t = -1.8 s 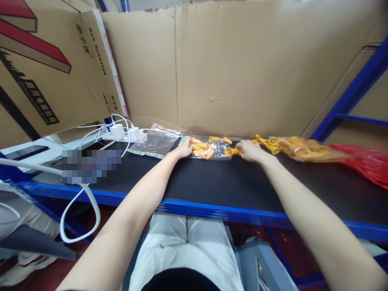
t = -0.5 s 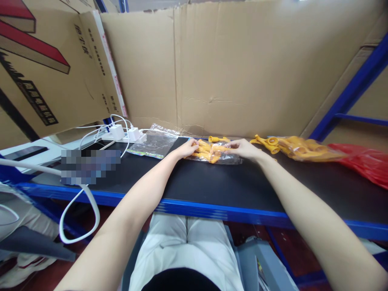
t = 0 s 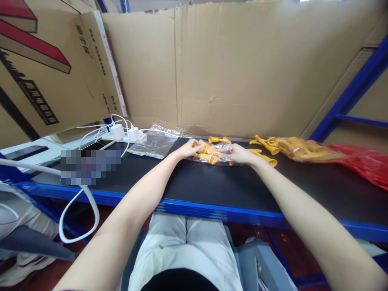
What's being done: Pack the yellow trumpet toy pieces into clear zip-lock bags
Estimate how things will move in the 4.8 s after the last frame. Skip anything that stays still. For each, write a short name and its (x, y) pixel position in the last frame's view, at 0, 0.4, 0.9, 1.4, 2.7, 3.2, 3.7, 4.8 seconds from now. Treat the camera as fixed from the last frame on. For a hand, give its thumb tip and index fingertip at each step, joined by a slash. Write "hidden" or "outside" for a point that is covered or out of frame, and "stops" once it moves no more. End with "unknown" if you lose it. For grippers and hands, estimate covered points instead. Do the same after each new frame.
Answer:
clear zip-lock bag full of yellow trumpets: (212, 154) (211, 156) (212, 156) (210, 157) (210, 156) (205, 158) (201, 155) (205, 167)
left hand: (203, 145)/(200, 146) (205, 143)/(204, 143) (210, 147)/(212, 148) (205, 147)/(206, 143) (198, 141)/(199, 141) (206, 147)/(204, 148) unknown
right hand: (219, 156)/(215, 153) (218, 155)/(215, 153) (215, 155)/(212, 152) (216, 152)/(212, 151) (219, 150)/(219, 148) (220, 152)/(222, 156) (220, 149)/(223, 151) (221, 151)/(222, 151)

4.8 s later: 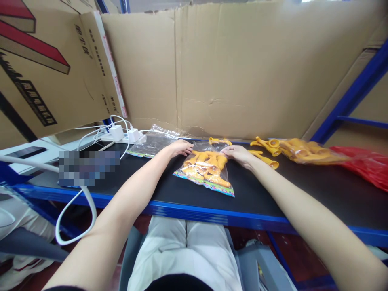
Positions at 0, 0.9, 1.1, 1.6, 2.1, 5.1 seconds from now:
clear zip-lock bag full of yellow trumpets: (206, 169) (207, 173) (207, 174) (206, 174) (205, 172) (302, 147)
left hand: (194, 146)/(193, 148) (191, 152)/(191, 150) (188, 153)/(191, 150) (185, 153)/(188, 151) (184, 152)/(187, 151) (187, 139)/(193, 138)

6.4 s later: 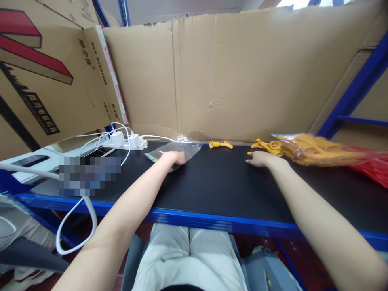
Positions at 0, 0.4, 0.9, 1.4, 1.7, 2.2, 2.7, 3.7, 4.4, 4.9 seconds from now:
clear zip-lock bag with colorful header: hidden (188, 152) (181, 148) (182, 149) (181, 150) (183, 152) (184, 152) (197, 155) (213, 157) (213, 158)
yellow toy trumpet: (251, 154) (250, 154) (227, 156) (233, 159) (226, 148) (220, 157) (209, 156) (207, 159) (201, 158) (197, 160)
right hand: (246, 161)/(250, 159) (243, 162)/(246, 158) (231, 159)/(226, 153) (241, 162)/(242, 161) (234, 152)/(233, 151) (227, 160)/(226, 157) (219, 159)/(217, 153) (215, 165)/(215, 161) (215, 162)/(212, 160) (215, 163)/(210, 161)

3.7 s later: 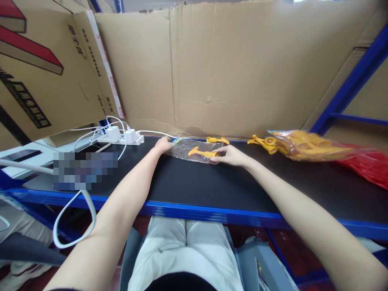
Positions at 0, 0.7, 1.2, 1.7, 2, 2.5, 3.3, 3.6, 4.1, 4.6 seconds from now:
clear zip-lock bag with colorful header: (194, 150) (210, 153) (210, 153) (212, 155) (196, 152) (183, 145) (187, 146) stops
yellow toy trumpet: (204, 154) (198, 153) (194, 154) (198, 157) (186, 154) (177, 149) (181, 149) stops
yellow toy trumpet: (217, 140) (217, 140) (217, 140) (217, 140) (217, 140) (215, 140) (219, 142) (219, 143) (220, 144) (226, 146)
left hand: (174, 146)/(172, 141) (189, 150)/(193, 146) (190, 150)/(193, 148) (191, 150)/(193, 145) (178, 153)/(182, 149) (171, 149)/(171, 145) (173, 150)/(174, 147) stops
right hand: (212, 160)/(211, 156) (211, 157)/(209, 156) (211, 158)/(207, 156) (210, 161)/(204, 158) (220, 145)/(219, 146) (219, 140)/(220, 135) (231, 145)/(228, 141) (228, 144)/(225, 142) (225, 140)/(230, 143) (223, 147)/(223, 146)

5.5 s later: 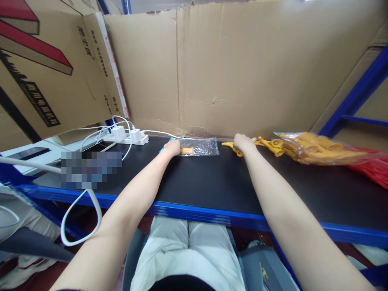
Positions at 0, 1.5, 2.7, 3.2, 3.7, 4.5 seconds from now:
clear zip-lock bag with colorful header: (192, 146) (196, 149) (206, 154) (210, 155) (210, 154) (212, 163)
yellow toy trumpet: (186, 150) (189, 152) (194, 156) (198, 159) (198, 158) (194, 162)
yellow toy trumpet: (233, 147) (226, 144) (218, 151) (208, 151) (207, 151) (205, 152)
left hand: (178, 150)/(179, 147) (181, 151)/(183, 148) (185, 150)/(191, 148) (190, 153)/(197, 147) (190, 152)/(198, 150) (191, 149)/(199, 147)
right hand: (238, 146)/(235, 143) (235, 148)/(233, 144) (223, 155)/(223, 154) (218, 159)/(213, 151) unknown

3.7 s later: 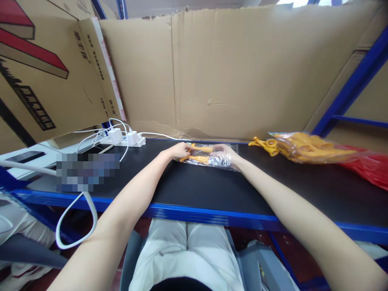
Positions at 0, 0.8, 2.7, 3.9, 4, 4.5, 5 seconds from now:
clear zip-lock bag with colorful header: (207, 155) (209, 163) (189, 152) stops
yellow toy trumpet: (195, 159) (191, 163) (182, 157) stops
yellow toy trumpet: (204, 152) (202, 153) (188, 146) stops
yellow toy trumpet: hidden hidden (261, 144) (248, 147) (248, 149) (245, 153) (226, 152)
yellow toy trumpet: (267, 145) (267, 145) (266, 144) (256, 140) (257, 140) (244, 136) (254, 146)
left hand: (187, 154)/(195, 151) (188, 151)/(195, 149) (186, 147)/(186, 143) stops

